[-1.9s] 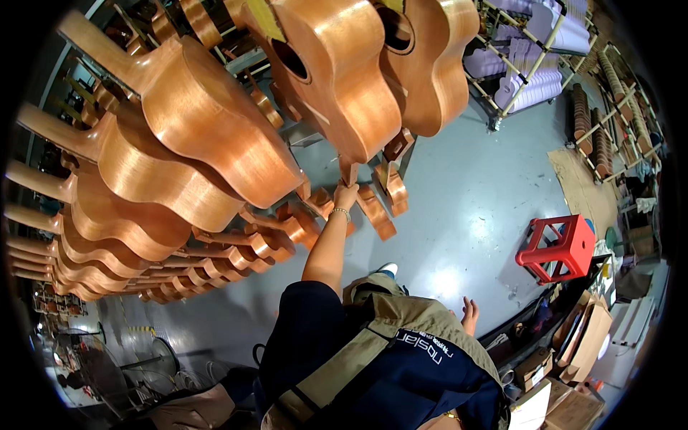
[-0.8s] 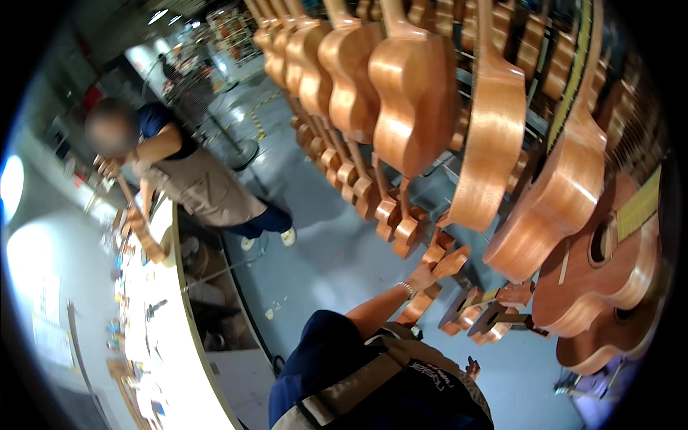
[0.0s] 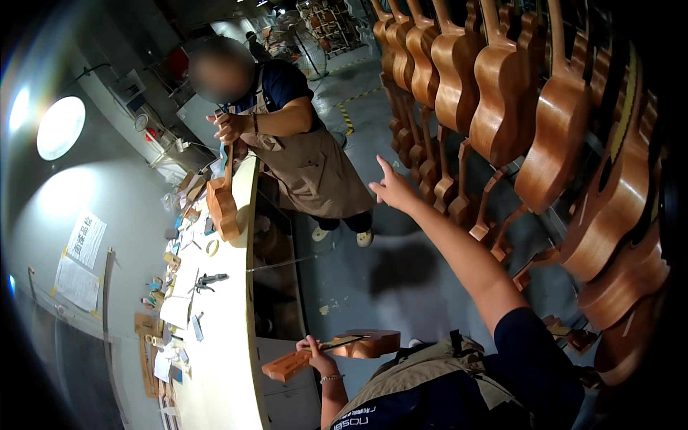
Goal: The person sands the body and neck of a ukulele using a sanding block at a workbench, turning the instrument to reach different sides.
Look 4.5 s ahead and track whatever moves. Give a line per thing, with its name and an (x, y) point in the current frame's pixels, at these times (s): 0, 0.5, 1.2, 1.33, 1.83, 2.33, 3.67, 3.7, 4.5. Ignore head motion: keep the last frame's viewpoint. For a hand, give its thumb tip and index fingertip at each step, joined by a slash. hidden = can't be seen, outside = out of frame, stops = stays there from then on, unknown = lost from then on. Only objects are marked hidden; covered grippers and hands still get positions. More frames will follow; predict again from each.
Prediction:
wooden ukulele with taped fretboard: (360, 345) (329, 339) (333, 290) (331, 286) (318, 284) (270, 324) (210, 335) (206, 335) (218, 369)
left hand: (308, 335)/(309, 342) (292, 328)/(295, 335) (302, 285)/(301, 289) (284, 294)/(282, 294) (207, 399)/(219, 399) (196, 429)/(203, 429) (169, 390)/(170, 379) (171, 394)/(171, 383) (199, 427)/(196, 416)
right hand: (374, 186)/(382, 159) (368, 149)/(368, 128) (366, 152)/(367, 141) (369, 200)/(373, 199) (352, 253)/(353, 264) (325, 257)/(314, 279) (249, 288)/(249, 300) (244, 289)/(244, 301) (233, 311)/(240, 328)

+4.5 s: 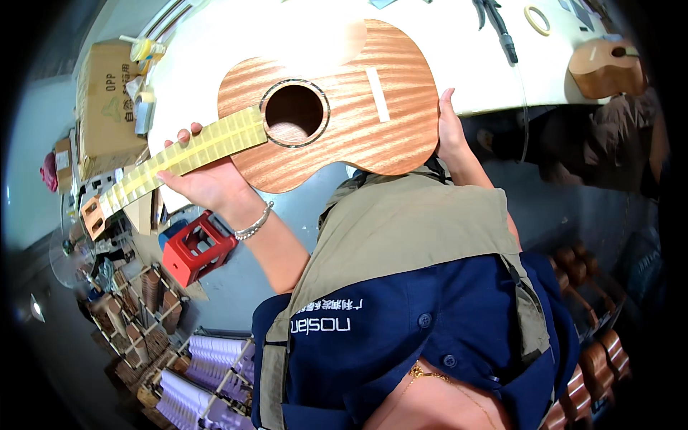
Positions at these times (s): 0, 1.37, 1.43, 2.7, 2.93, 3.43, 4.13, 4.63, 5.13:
wooden ukulele with taped fretboard: (310, 110) (324, 90) (318, 98) (287, 66) (287, 62) (285, 58) (284, 49) (293, 58) (305, 72)
folded gray sandpaper: outside outside outside outside outside (270, 65) (281, 16) (296, 14) (298, 34)
left hand: (156, 174)/(171, 143) (166, 123)/(190, 93) (165, 129)/(187, 102) (174, 66)/(178, 63) (178, 51)/(183, 48) (183, 44)/(189, 42) (182, 34)/(187, 34) (183, 42)/(189, 41) (229, 71)/(213, 73)
right hand: (450, 88)/(414, 89) (447, 97)/(413, 99) (441, 101)/(409, 100) outside (349, 6)/(354, 2) (292, 101)/(274, 76) (300, 39)/(285, 45) (317, 36)/(300, 34) (305, 73)/(310, 45)

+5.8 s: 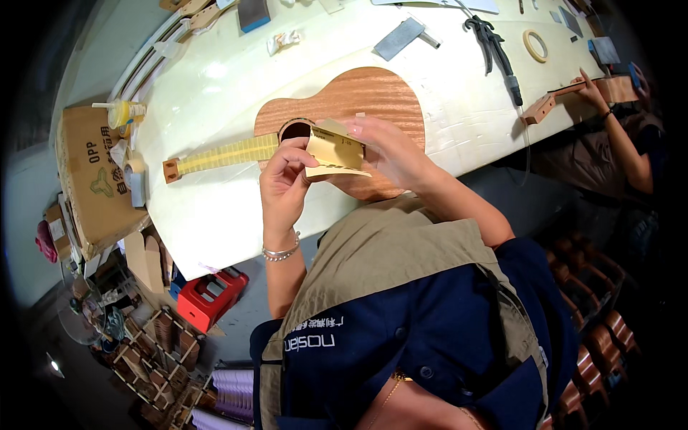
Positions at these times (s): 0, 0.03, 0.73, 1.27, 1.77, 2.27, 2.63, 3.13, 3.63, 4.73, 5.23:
wooden ukulele with taped fretboard: (323, 129) (323, 129) (323, 129) (321, 136) (338, 114) (338, 112) (340, 114) (351, 107) stops
folded gray sandpaper: (335, 152) (336, 151) (345, 157) (365, 155) (350, 154) (328, 147) (353, 148) (390, 114) (398, 124) (364, 142) (336, 137)
left hand: (316, 164)/(313, 157) (316, 165)/(312, 160) (328, 161)/(309, 130) (212, 139)/(222, 137) (141, 93)/(155, 96) (150, 85)/(162, 91) (154, 87)/(165, 94) (150, 76)/(163, 83) (152, 86)/(164, 96) (154, 95)/(165, 104) (155, 93)/(166, 100)
right hand: (352, 121)/(324, 126) (350, 124)/(322, 126) (346, 151)/(341, 150) (372, 162)/(360, 150) (357, 165)/(342, 145) (335, 163)/(317, 140) (351, 163)/(336, 139) (409, 95)/(370, 107) (409, 105)/(407, 103) (367, 161)/(354, 142) (353, 157)/(341, 138)

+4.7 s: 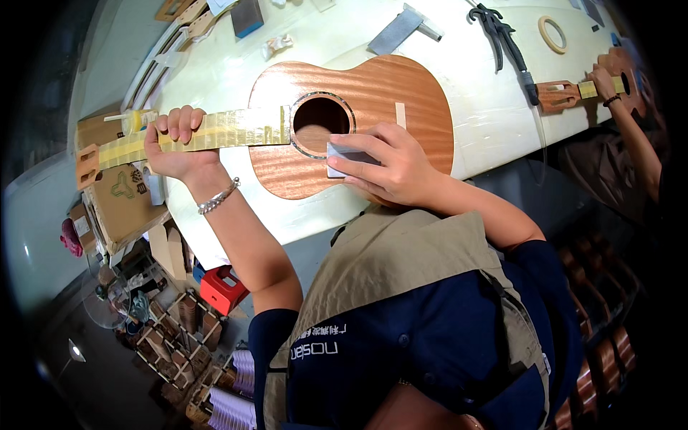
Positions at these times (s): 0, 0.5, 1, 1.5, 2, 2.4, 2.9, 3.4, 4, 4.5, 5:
wooden ukulele with taped fretboard: (335, 125) (334, 125) (340, 124) (344, 123) (349, 127) (348, 132) (355, 138) (361, 145) (363, 149) stops
folded gray sandpaper: (347, 158) (319, 154) (326, 155) (338, 157) (338, 162) (373, 156) (351, 187) (344, 198) (344, 200) (358, 208) (360, 205)
left hand: (149, 126)/(160, 133) (150, 124)/(161, 129) (152, 123)/(162, 130) (152, 129)/(163, 135) (151, 139)/(165, 146) (157, 160)/(172, 166) (162, 170)/(177, 179) (163, 169)/(179, 176) (164, 163)/(179, 169) stops
right hand: (353, 175)/(333, 160) (339, 171)/(322, 157) (342, 171)/(324, 157) (348, 173)/(331, 160) (346, 175)/(332, 163) (371, 172)/(358, 155) (357, 200)/(341, 177) (342, 200)/(340, 168) (341, 208)/(345, 175) (355, 206)/(349, 177) (361, 206)/(355, 182)

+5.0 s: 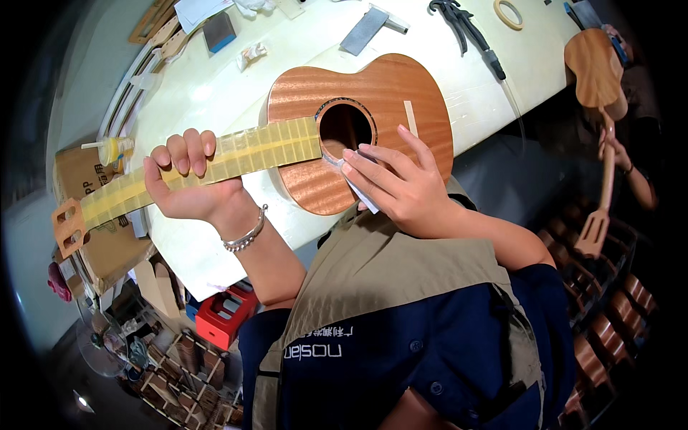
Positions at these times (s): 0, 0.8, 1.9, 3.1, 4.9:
wooden ukulele with taped fretboard: (354, 130) (355, 129) (355, 128) (348, 125) (336, 120)
folded gray sandpaper: (358, 189) (358, 183) (355, 173) (334, 165) (328, 155)
left hand: (145, 160)/(163, 166) (144, 160)/(164, 166) (146, 164)/(164, 170) (144, 163)/(162, 168) (139, 156)/(153, 154)
right hand: (359, 191)/(350, 165) (365, 186)/(345, 165) (362, 176)/(344, 171) (353, 176)/(335, 169) (348, 200)/(329, 174)

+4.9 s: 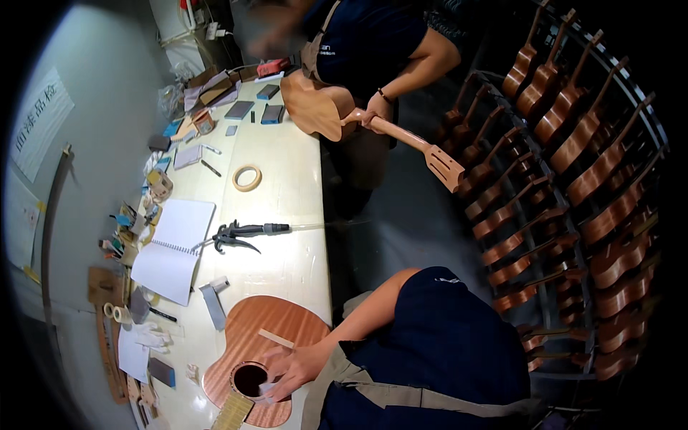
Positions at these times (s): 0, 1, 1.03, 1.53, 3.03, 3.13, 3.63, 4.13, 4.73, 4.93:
wooden ukulele with taped fretboard: (261, 365) (253, 345) (253, 343) (255, 350) (254, 389) (254, 388) (258, 388) (256, 396) stops
folded gray sandpaper: (267, 392) (262, 371) (262, 370) (271, 375) (276, 406) (282, 396) (270, 417) (256, 340) (267, 397) (257, 375)
left hand: outside (155, 417)/(164, 413) (154, 413)/(164, 410) outside/(170, 422) outside outside outside outside outside outside
right hand: (301, 397)/(278, 398) (279, 378)/(265, 383) (277, 375)/(263, 382) (281, 380)/(267, 384) (285, 398)/(271, 410) (286, 391)/(274, 403) (277, 408)/(266, 419) (261, 342)/(240, 341) (286, 394)/(262, 406) (269, 377)/(240, 375)

